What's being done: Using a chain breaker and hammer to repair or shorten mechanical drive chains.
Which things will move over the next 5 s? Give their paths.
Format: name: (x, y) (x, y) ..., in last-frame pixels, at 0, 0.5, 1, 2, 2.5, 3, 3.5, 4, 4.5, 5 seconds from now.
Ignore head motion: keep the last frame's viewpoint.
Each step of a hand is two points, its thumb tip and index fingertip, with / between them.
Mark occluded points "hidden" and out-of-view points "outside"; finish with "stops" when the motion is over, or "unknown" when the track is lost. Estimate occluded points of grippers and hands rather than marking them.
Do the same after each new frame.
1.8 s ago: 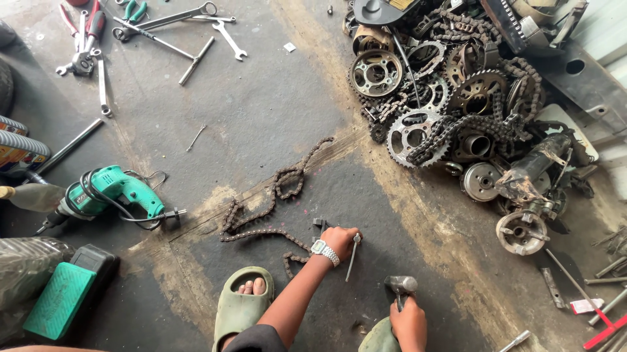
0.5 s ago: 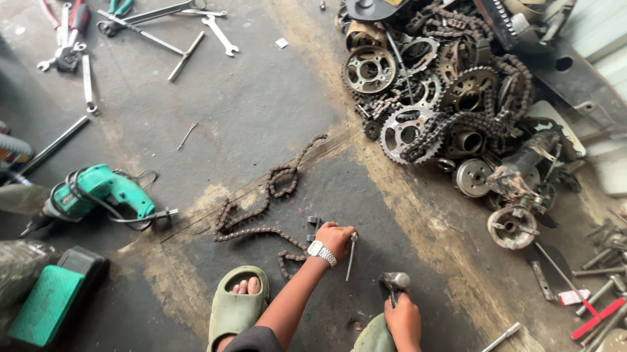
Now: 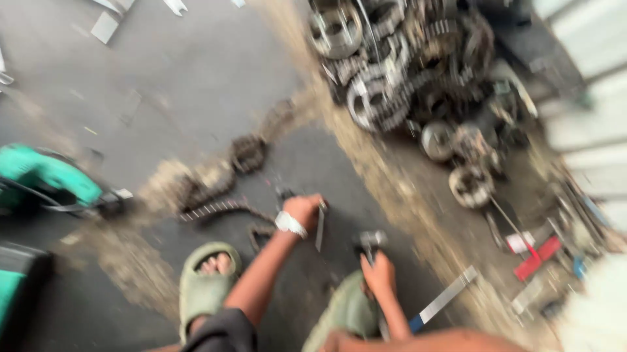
short steel sledge hammer: (370, 248) (370, 224) (361, 218) (355, 215) (380, 252) (379, 266) (381, 266) (379, 261) (388, 268) (393, 284)
silver T-handle chain breaker screw: (321, 221) (332, 216) (337, 215) (333, 210) (304, 202) (319, 205) (331, 208) (329, 200) (295, 198) (307, 196)
left hand: (320, 211)/(324, 205) (327, 207)/(334, 201) (329, 206)/(333, 200) (329, 201)/(333, 193) (318, 193)/(317, 187) (317, 202)/(314, 193) (320, 203)/(322, 194) (322, 202)/(315, 199) (319, 194)/(305, 201) (327, 205)/(322, 198)
right hand: (362, 257)/(371, 259) (364, 232)/(377, 233) (353, 225)/(363, 223) (351, 223)/(359, 214) (374, 260)/(386, 256) (373, 275)/(379, 279) (375, 276)/(381, 279) (375, 275)/(389, 271) (384, 280)/(401, 271) (386, 280)/(399, 274)

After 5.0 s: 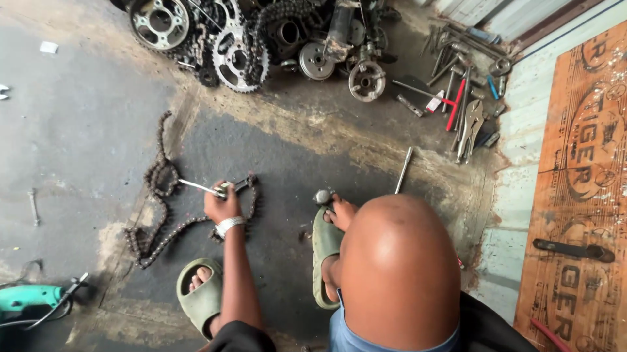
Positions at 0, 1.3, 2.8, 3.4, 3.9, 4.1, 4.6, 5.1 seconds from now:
short steel sledge hammer: (325, 199) (312, 199) (332, 162) (347, 166) stops
silver T-handle chain breaker screw: (210, 190) (210, 189) (251, 172) (255, 154) (254, 162) (256, 158) (258, 160) (264, 148)
small blue punch: (493, 87) (493, 87) (493, 87) (493, 87) (493, 87) (493, 87) (494, 128) (505, 105)
left hand: (231, 184)/(223, 181) (232, 183)/(225, 181) (262, 177)/(253, 178) (262, 166)/(253, 165) (257, 174)/(249, 171) (259, 171)/(252, 167) (260, 172)/(253, 167) (264, 167)/(257, 157)
right hand: (320, 201)/(328, 189) (316, 211)/(323, 195) (330, 177)/(339, 162) (498, 128)/(496, 131) (500, 142)/(505, 131) (493, 137)/(497, 135) (492, 136)/(504, 123) (512, 105)/(512, 105)

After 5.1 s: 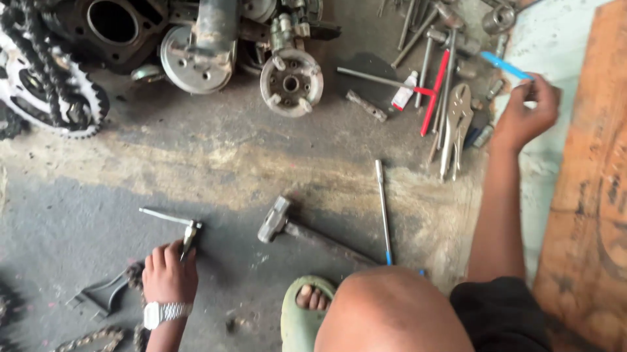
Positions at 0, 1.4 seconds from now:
silver T-handle chain breaker screw: (184, 226) (163, 251)
small blue punch: (506, 66) outside
left hand: (193, 251)/(179, 242) (113, 328)/(107, 323)
right hand: (525, 82)/(525, 81) (302, 245)/(310, 224)

